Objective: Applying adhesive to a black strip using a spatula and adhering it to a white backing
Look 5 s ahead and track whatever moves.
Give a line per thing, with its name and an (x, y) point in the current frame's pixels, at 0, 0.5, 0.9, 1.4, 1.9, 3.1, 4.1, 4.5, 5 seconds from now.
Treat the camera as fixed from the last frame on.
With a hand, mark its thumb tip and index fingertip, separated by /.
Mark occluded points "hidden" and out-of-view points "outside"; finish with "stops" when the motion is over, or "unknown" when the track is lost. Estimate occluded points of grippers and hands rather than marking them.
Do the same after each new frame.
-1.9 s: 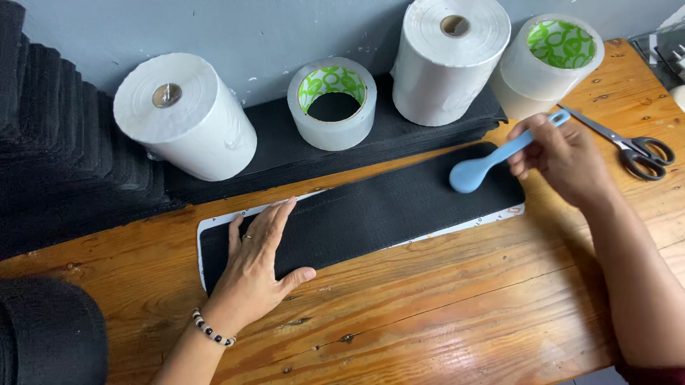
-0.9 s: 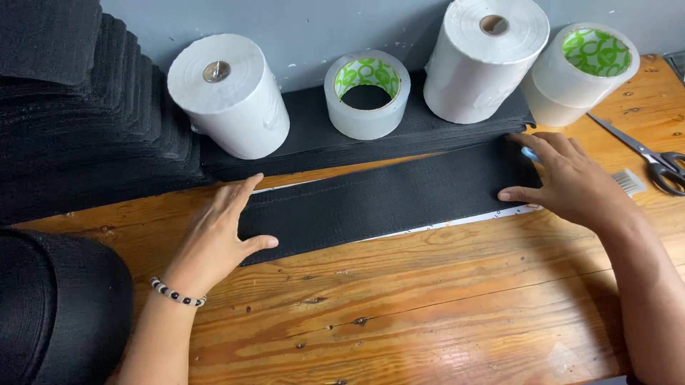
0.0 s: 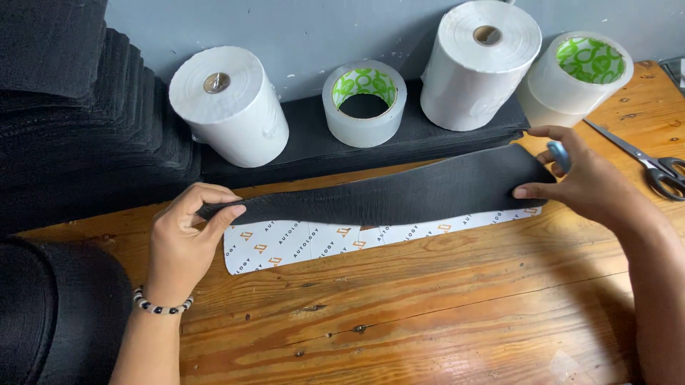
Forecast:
black fabric strip: (380, 201) (389, 276) (486, 355) (353, 373) (352, 383) outside (365, 260) (381, 236) (372, 239)
white printed backing strip: (380, 234) (380, 234) (380, 234) (380, 234) (380, 234) (351, 218) (366, 260) stops
light blue plastic brush: (560, 155) (579, 203) (568, 225) (492, 237) (565, 163) (575, 178) (536, 220) (559, 201) (636, 192)
left hand: (240, 206)/(233, 205) (243, 297)/(235, 283) (206, 282)/(211, 250) (294, 238)/(279, 256) (311, 252)/(308, 259) (296, 270)/(287, 278) (192, 182)/(203, 194) (210, 185)/(210, 195) (169, 214)/(191, 238)
right hand: (519, 197)/(532, 135) (560, 239)/(556, 232) (535, 266)/(521, 258) (470, 254)/(466, 253) (614, 103)/(567, 153) (480, 194)/(469, 193) (528, 226)/(486, 249) (521, 221)/(526, 218) (565, 211)/(566, 201)

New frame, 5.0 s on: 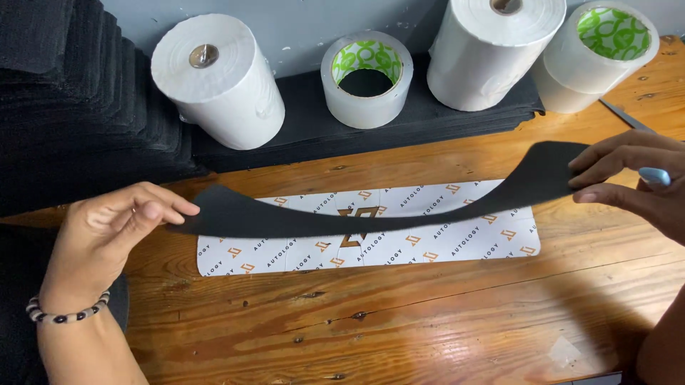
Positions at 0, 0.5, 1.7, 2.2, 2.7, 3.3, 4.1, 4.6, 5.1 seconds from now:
black fabric strip: (375, 225) (371, 216) (289, 228) (292, 228) (302, 224) (301, 230) (309, 224) stops
white printed backing strip: (369, 241) (369, 241) (262, 265) (272, 263) (287, 261) (422, 247) (293, 261) (284, 267) (288, 258)
light blue plastic brush: (655, 176) (547, 196) (476, 203) (484, 206) (485, 202) (490, 206) (523, 184) (453, 186) (466, 178)
left hand: (160, 199)/(185, 223) (206, 241)/(211, 204) (383, 254)/(374, 192) (384, 249)/(386, 200) (398, 251)/(397, 203) (404, 256)/(413, 205) (399, 252)/(415, 201) (396, 248)/(395, 204) (397, 247)/(392, 204)
right hand: (577, 196)/(579, 185) (527, 235)/(509, 164) (458, 230)/(448, 178) (466, 234)/(456, 181) (470, 234)/(461, 176) (472, 242)/(460, 190) (581, 141)/(517, 175) (471, 167)/(442, 189) (494, 156)/(452, 179)

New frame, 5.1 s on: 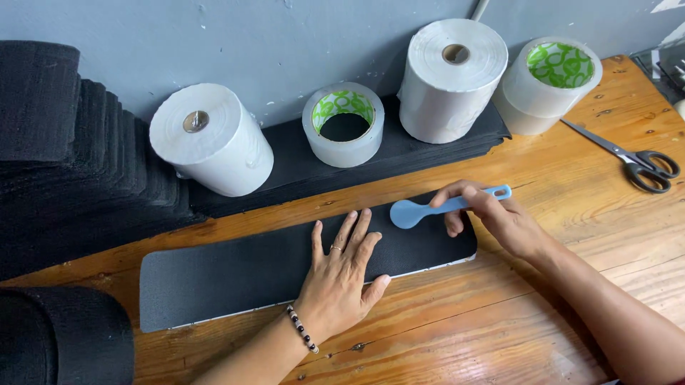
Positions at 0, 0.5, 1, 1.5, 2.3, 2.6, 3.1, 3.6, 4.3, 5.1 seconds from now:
light blue plastic brush: (444, 206) (445, 199) (474, 183) (487, 181) (501, 177) (494, 206) (487, 177) (473, 179) (505, 192) (483, 207)
right hand: (466, 186)/(432, 208) (467, 181)/(460, 187) (496, 164)/(487, 171) (509, 157)/(494, 171) (523, 152)/(507, 167) (507, 179)/(496, 198) (508, 158)/(499, 169) (492, 157)/(476, 171) (521, 161)/(512, 182) (496, 179)/(485, 202)

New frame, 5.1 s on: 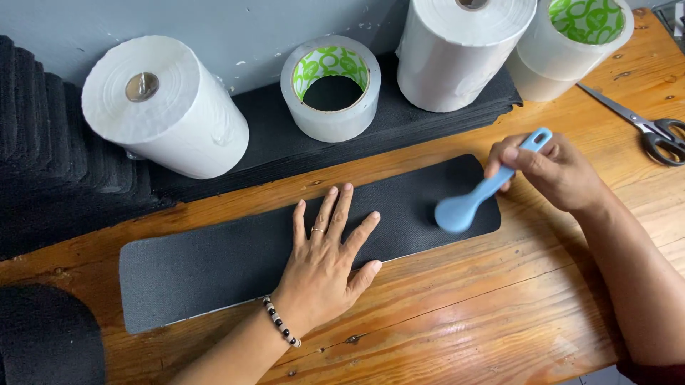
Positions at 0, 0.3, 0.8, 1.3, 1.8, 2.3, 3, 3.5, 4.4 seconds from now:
black fabric strip: (289, 244) (291, 243) (292, 242) (321, 211) (320, 213) (321, 213) (360, 212) (376, 202) (368, 211)
white printed backing strip: (252, 301) (396, 258) (229, 305) (288, 287) (343, 271) (394, 256) (409, 251) hidden hidden
light blue plastic brush: (490, 185) (489, 194) (485, 197) (482, 194) (483, 180) (478, 151) (453, 197) (450, 196) (443, 190)
right hand: (506, 153)/(492, 178) (499, 164)/(488, 190) (494, 168)/(484, 195) (488, 166)/(478, 192) (501, 150)/(485, 170) (501, 136)/(481, 142) (467, 163)/(453, 189) (464, 163)/(451, 190) (463, 158)/(445, 181)

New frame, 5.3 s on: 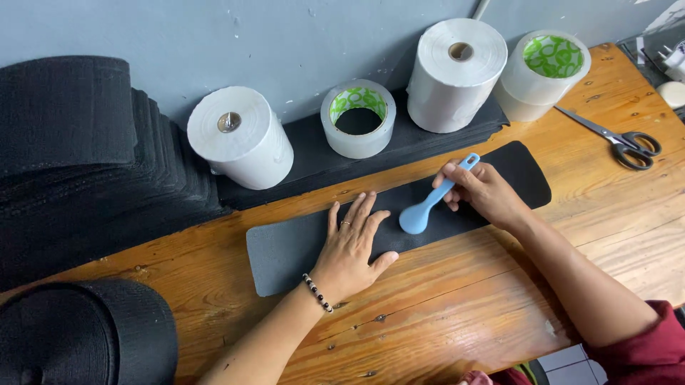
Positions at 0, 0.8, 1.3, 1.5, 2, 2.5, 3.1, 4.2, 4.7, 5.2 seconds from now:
black fabric strip: (394, 217) (400, 223) (400, 219) (405, 223) (401, 211) (403, 208) (443, 205) (426, 217) (420, 217) (420, 219)
white printed backing strip: hidden hidden (259, 263) (260, 263) (260, 263) (262, 262) (294, 250) (293, 245) stops
light blue plastic brush: (438, 194) (454, 162) (446, 168) (420, 188) (437, 207) (427, 210) (452, 167) (419, 190) (398, 189) (396, 188)
left hand: (393, 255)/(389, 213) (386, 259)/(385, 214) (356, 267)/(354, 224) (358, 267)/(355, 225) (356, 268)/(346, 224) (356, 267)/(349, 224) (391, 256)/(381, 213) (385, 259)/(368, 216) (387, 262)/(358, 208) (388, 262)/(357, 208)
right hand: (446, 165)/(437, 186) (473, 138)/(457, 150) (463, 145)/(449, 157) (431, 169)/(423, 179) (438, 181)/(434, 198) (427, 188)/(423, 202) (467, 144)/(454, 156) (433, 171)/(424, 181) (407, 170)/(401, 182) (405, 172)/(397, 180)

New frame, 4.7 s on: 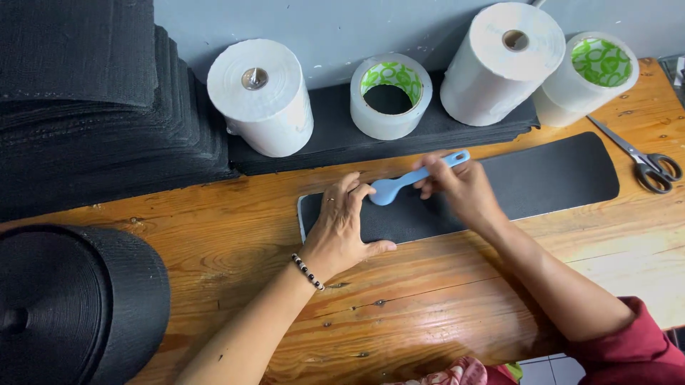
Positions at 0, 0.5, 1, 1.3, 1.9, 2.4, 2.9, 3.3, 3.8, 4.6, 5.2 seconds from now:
black fabric strip: (437, 209) (436, 210) (443, 207) (486, 190) (480, 192) (491, 188) (488, 185) (499, 179) (465, 189) (466, 190) (460, 194)
white printed backing strip: (301, 217) (301, 218) (301, 218) (302, 220) (306, 244) (306, 246) (547, 213) (547, 211) (528, 216) (307, 245) (488, 225)
light blue plastic brush: (415, 176) (414, 174) (426, 170) (410, 177) (406, 180) (413, 186) (415, 206) (427, 199) (389, 210) (396, 207) (352, 189)
left hand: (395, 248)/(374, 191) (396, 249)/(373, 190) (398, 250)/(375, 192) (395, 250)/(376, 188) (337, 256)/(327, 203) (336, 257)/(327, 202) (334, 256)/(327, 204) (335, 257)/(326, 203) (336, 256)/(326, 203) (336, 256)/(326, 202) (338, 257)/(307, 180)
right hand: (429, 158)/(419, 169) (427, 160)/(416, 167) (444, 149)/(428, 159) (423, 158)/(409, 169) (423, 162)/(408, 172) (426, 165)/(413, 178) (419, 185)/(412, 200) (430, 173)/(424, 191) (396, 192)/(386, 202) (400, 182)/(391, 199) (364, 172)/(350, 182)

